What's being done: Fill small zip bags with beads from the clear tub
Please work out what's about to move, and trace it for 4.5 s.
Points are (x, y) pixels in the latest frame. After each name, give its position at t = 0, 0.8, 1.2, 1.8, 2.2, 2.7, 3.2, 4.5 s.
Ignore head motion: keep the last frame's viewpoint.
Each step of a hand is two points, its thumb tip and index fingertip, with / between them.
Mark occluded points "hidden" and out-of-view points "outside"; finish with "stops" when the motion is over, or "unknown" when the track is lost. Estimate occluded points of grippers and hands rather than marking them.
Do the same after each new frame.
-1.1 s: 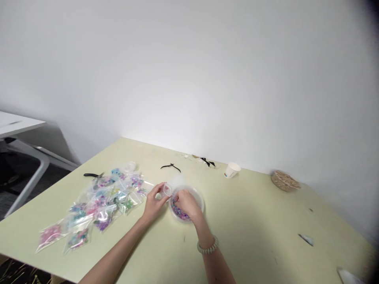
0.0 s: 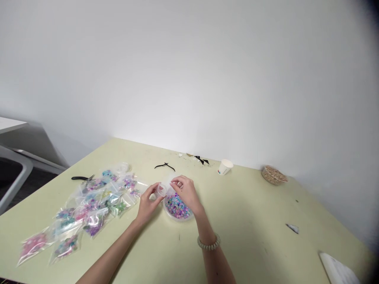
small clear zip bag of multicolored beads: (161, 191) (161, 191) (161, 191) (161, 191) (161, 192) (161, 192) (161, 192) (156, 199)
left hand: (164, 195)/(161, 185) (164, 195)/(161, 185) (164, 195)/(161, 185) (164, 195)/(161, 185) (164, 195)/(161, 185) (164, 195)/(161, 185) (163, 195)/(160, 185) (160, 190)/(156, 204)
right hand: (171, 185)/(169, 184) (172, 185)/(170, 185) (175, 189)/(173, 191) (178, 191)/(175, 193) (164, 188)/(162, 187) (176, 201)/(171, 203) (165, 188)/(163, 187) (159, 189)/(157, 190)

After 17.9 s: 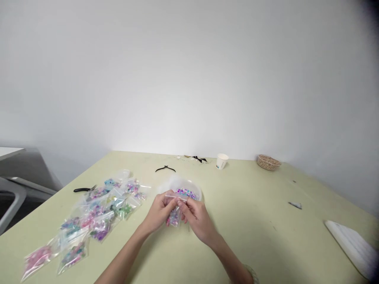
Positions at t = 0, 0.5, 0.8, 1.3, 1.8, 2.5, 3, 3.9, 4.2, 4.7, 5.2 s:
small clear zip bag of multicolored beads: (174, 211) (181, 212) (187, 210) (188, 212) (189, 210) (189, 211) (188, 208) (191, 212) stops
left hand: (179, 197)/(177, 206) (181, 196)/(180, 212) (183, 200)/(190, 214) (186, 207)/(188, 228) (198, 218)/(197, 227) (201, 224)/(201, 237) (200, 222)/(199, 230) (201, 225)/(204, 216) (202, 226)/(205, 219) (201, 229)/(204, 221) (201, 232)/(204, 222)
right hand: (179, 202)/(179, 212) (186, 198)/(188, 212) (194, 195)/(193, 210) (194, 196)/(194, 211) (197, 195)/(195, 210) (199, 194)/(194, 208) (197, 194)/(194, 207) (217, 189)/(211, 195) (212, 188)/(206, 194) (212, 189)/(205, 195) (217, 190)/(210, 193)

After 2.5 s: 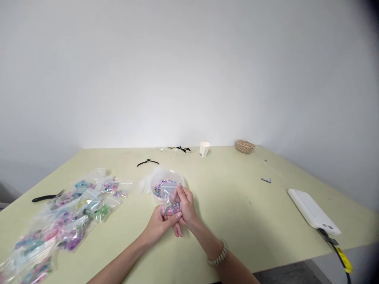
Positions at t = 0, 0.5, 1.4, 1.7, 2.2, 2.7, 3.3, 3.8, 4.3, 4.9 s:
small clear zip bag of multicolored beads: (171, 202) (170, 200) (174, 203) (174, 203) (175, 204) (175, 204) (179, 209) (183, 210) (184, 212) (188, 215)
left hand: (182, 213)/(184, 225) (182, 211)/(182, 218) (183, 214)/(187, 204) (184, 214)/(188, 207) (184, 217)/(187, 209) (184, 221)/(187, 210) (185, 227)/(190, 216) (184, 230)/(194, 215) (181, 229)/(192, 220) (187, 214)/(191, 223)
right hand: (180, 184)/(176, 199) (178, 185)/(176, 197) (198, 177)/(194, 183) (193, 177)/(189, 183) (194, 177)/(188, 183) (199, 177)/(193, 181) (191, 157)/(196, 165) (213, 101)/(221, 115) (318, 50)/(321, 53) outside

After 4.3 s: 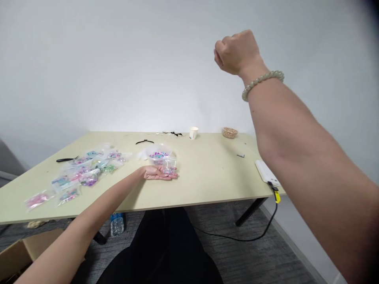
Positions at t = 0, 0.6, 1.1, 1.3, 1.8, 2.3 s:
small clear zip bag of multicolored beads: (169, 167) (171, 169) (169, 173) (162, 178) (97, 163) hidden
left hand: (166, 177)/(174, 173) (170, 167)/(173, 174) (171, 169)/(174, 175) (165, 177)/(169, 176) (103, 153)/(106, 160) (129, 154)/(129, 151)
right hand: (223, 51)/(225, 52) (250, 36)/(252, 40) (196, 63)/(203, 68) (177, 77)/(182, 79) unknown

